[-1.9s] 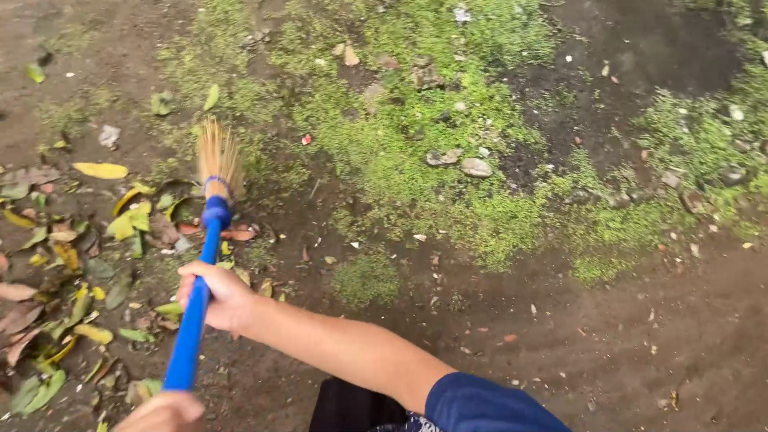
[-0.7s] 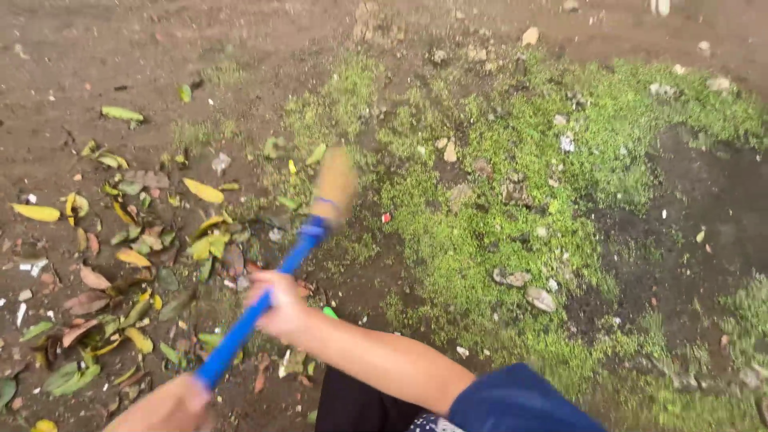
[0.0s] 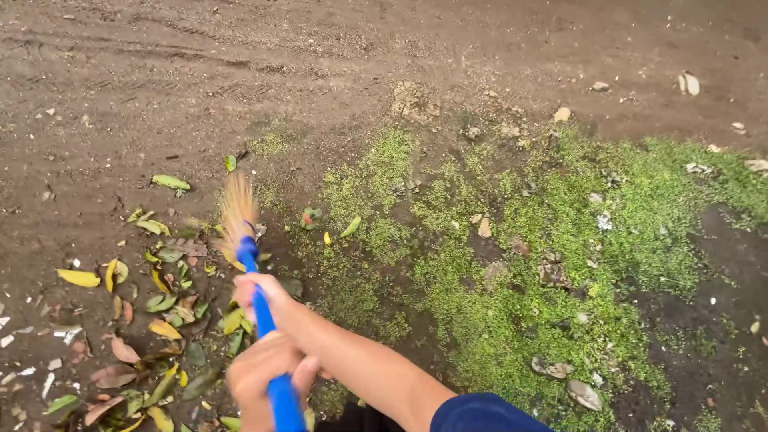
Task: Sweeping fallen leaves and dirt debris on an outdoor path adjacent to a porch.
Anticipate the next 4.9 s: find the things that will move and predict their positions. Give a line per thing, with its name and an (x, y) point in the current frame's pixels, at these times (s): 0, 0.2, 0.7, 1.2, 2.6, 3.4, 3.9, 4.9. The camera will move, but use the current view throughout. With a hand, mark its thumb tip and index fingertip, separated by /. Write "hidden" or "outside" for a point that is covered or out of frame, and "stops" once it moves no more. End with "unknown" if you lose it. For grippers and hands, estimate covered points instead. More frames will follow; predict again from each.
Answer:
blue-handled stick broom: (254, 278) (275, 237) (351, 241) (279, 185) (107, 118) (59, 143) (207, 125) (177, 140)
pile of fallen leaves: (156, 306) (166, 289) (172, 280) (169, 286) (118, 296) (148, 349) (148, 349) (107, 215)
left hand: (308, 355)/(292, 372) (229, 396)/(208, 389) (304, 244)/(310, 253) (201, 323)/(201, 324) (20, 77)/(53, 114) (60, 81)/(83, 91) (183, 119)/(216, 119) (160, 147)/(186, 148)
right hand: (243, 277)/(254, 283) (248, 251)/(261, 258) (343, 249)/(349, 250) (254, 190)/(262, 195) (140, 167)/(147, 170) (95, 202)/(106, 203) (189, 212)/(197, 232) (126, 28)/(147, 18)

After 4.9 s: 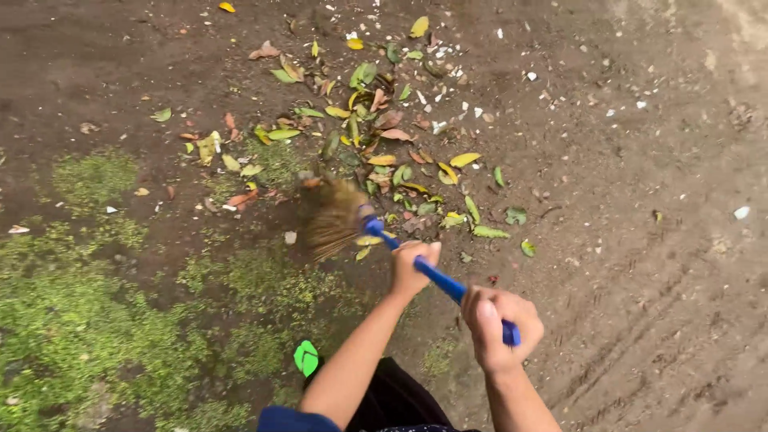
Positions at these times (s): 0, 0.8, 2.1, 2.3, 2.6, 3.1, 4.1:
blue-handled stick broom: (402, 250) (431, 242) (240, 100) (210, 88) (154, 135) (300, 9) outside
pile of fallen leaves: (372, 144) (424, 117) (260, 31) (264, 19) outside outside outside
left hand: (436, 244)/(420, 261) (459, 245)/(449, 262) (314, 125)/(304, 147) (292, 106)/(279, 127) (221, 143)/(215, 158) (371, 56)/(358, 76) (414, 9)/(396, 32)
right hand: (486, 295)/(492, 327) (558, 300)/(547, 322) (238, 132)/(263, 155) (340, 86)/(352, 104) (233, 81)/(240, 113) outside/(327, 23) outside

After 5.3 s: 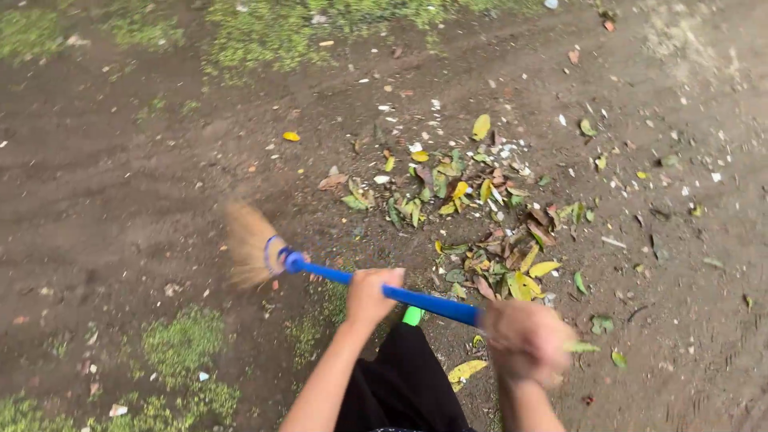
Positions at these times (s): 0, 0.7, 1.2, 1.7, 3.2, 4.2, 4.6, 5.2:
blue-handled stick broom: (342, 277) (606, 165) (453, 171) (475, 69) (611, 42) outside outside outside
pile of fallen leaves: (480, 222) (614, 149) (640, 130) (560, 89) (637, 64) outside (586, 153) (586, 153)
left hand: (406, 277)/(397, 290) (622, 201)/(598, 214) (474, 184)/(467, 194) (512, 115)/(498, 122) (610, 89)/(596, 96) (626, 8)/(605, 20) outside outside
right hand: (526, 342)/(524, 355) (706, 246)/(710, 266) (570, 172)/(565, 196) (651, 106)/(636, 134) (700, 16)/(687, 42) outside outside outside

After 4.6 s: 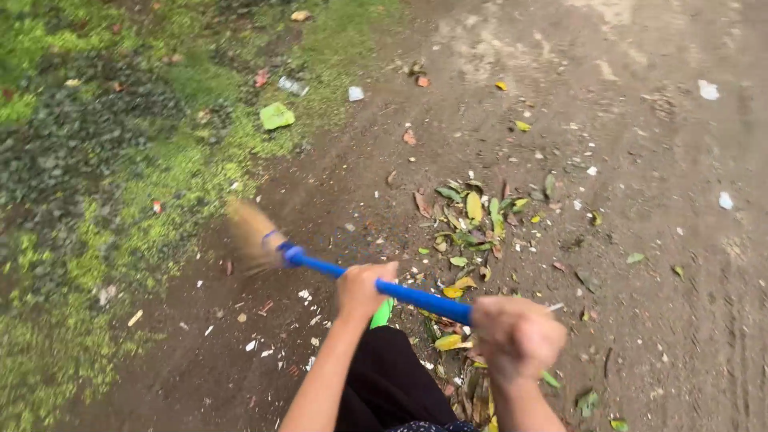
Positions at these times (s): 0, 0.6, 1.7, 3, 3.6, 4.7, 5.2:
blue-handled stick broom: (341, 272) (394, 151) (148, 105) (315, 22) outside (418, 36) (382, 244)
light green wrapper: (276, 115) (276, 115) (276, 115) outside outside outside hidden
crushed clear plastic cup: (292, 86) (292, 86) (292, 86) outside outside hidden hidden
left hand: (394, 271)/(385, 283) (433, 171)/(425, 186) (230, 123)/(228, 131) (345, 58)/(335, 67) outside/(425, 1) (440, 37)/(421, 52) (426, 197)/(411, 190)
right hand: (522, 331)/(517, 351) (489, 198)/(500, 217) (276, 48)/(277, 76) outside/(367, 18) outside (449, 112)/(445, 124) (390, 273)/(386, 274)

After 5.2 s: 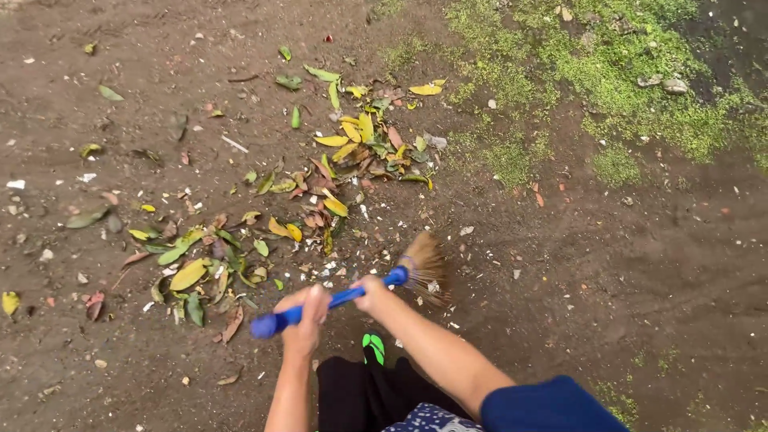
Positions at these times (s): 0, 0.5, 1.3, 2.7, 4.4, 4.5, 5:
blue-handled stick broom: (360, 292) (296, 213) (265, 115) (388, 60) outside outside outside
pile of fallen leaves: (288, 198) (288, 166) (245, 95) outside outside outside outside
left hand: (318, 289)/(320, 307) (314, 290)/(299, 305) (291, 152)/(278, 165) (369, 83)/(364, 96) unknown
right hand: (357, 268)/(359, 270) (275, 225)/(283, 232) (254, 139)/(262, 145) (363, 81)/(368, 83) outside outside (268, 13)/(278, 15)

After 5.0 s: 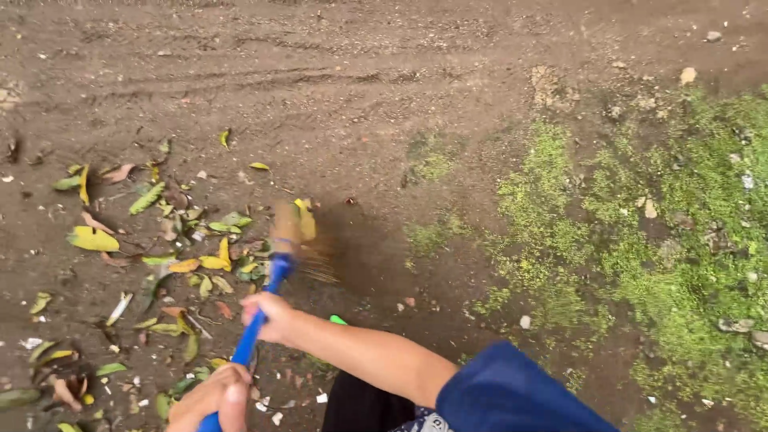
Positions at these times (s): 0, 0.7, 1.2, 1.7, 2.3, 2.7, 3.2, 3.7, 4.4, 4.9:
blue-handled stick broom: (266, 298) (337, 201) (351, 66) outside outside outside outside outside outside outside
pile of fallen leaves: (162, 264) (163, 152) (239, 6) hidden hidden hidden hidden hidden hidden hidden
left hand: (233, 382)/(241, 401) (295, 205)/(296, 224) (362, 64)/(348, 92) outside outside outside outside outside outside outside
right hand: (245, 300)/(258, 302) (325, 207)/(331, 210) (322, 99)/(330, 107) (388, 37)/(391, 43) outside outside outside outside outside outside

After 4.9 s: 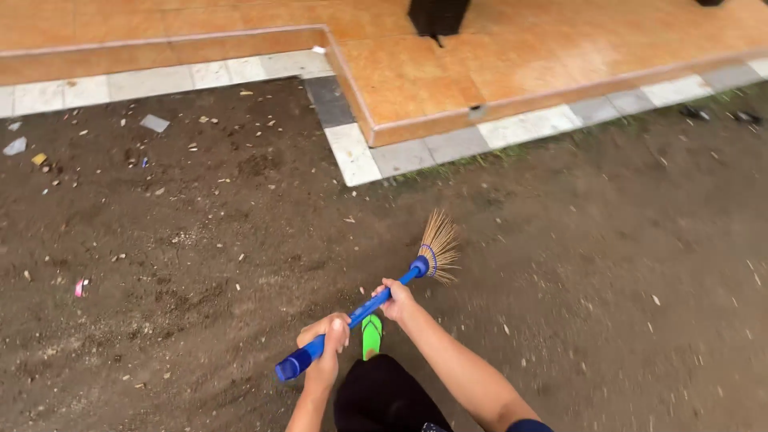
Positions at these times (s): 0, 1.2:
blue-handled stick broom: (390, 292) (255, 134)
left hand: (339, 325)/(341, 347) (242, 94)/(250, 110)
right hand: (384, 281)/(383, 285) (250, 170)/(256, 171)

